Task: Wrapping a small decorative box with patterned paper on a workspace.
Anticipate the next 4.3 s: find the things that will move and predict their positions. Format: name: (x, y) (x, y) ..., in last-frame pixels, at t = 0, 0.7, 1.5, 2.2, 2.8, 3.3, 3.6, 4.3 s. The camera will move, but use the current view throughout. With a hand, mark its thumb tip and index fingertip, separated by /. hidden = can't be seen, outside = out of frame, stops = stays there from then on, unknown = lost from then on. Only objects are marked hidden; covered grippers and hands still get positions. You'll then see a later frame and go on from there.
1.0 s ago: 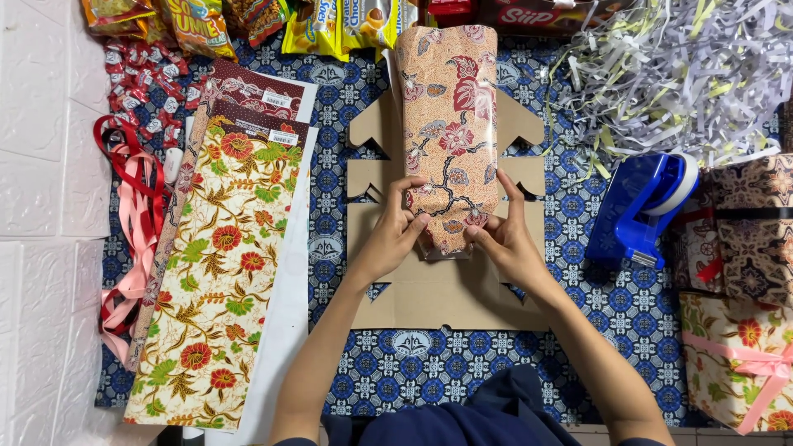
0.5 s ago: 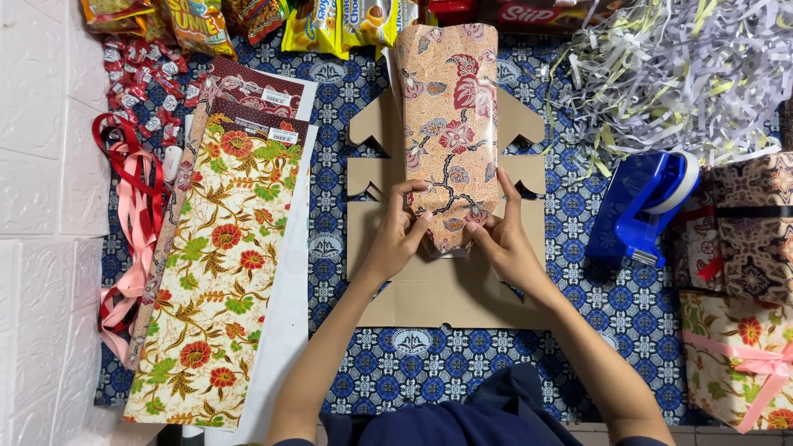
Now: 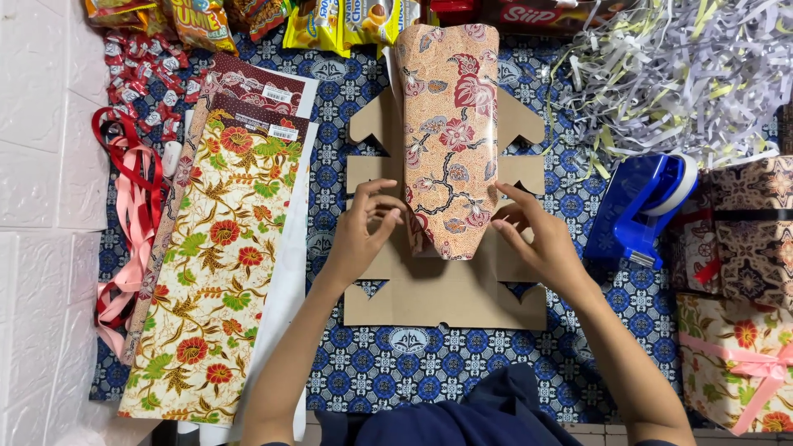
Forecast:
left hand: (396, 213)/(393, 184) (397, 198)/(425, 175) (404, 206)/(442, 184) (393, 197)/(435, 185) (424, 207)/(452, 204) stops
right hand: (495, 225)/(499, 184) (487, 204)/(468, 188) (495, 199)/(460, 197) (489, 200)/(460, 197) (484, 203)/(459, 205) (476, 211)/(461, 210) (470, 218)/(459, 213) (469, 215)/(460, 210)

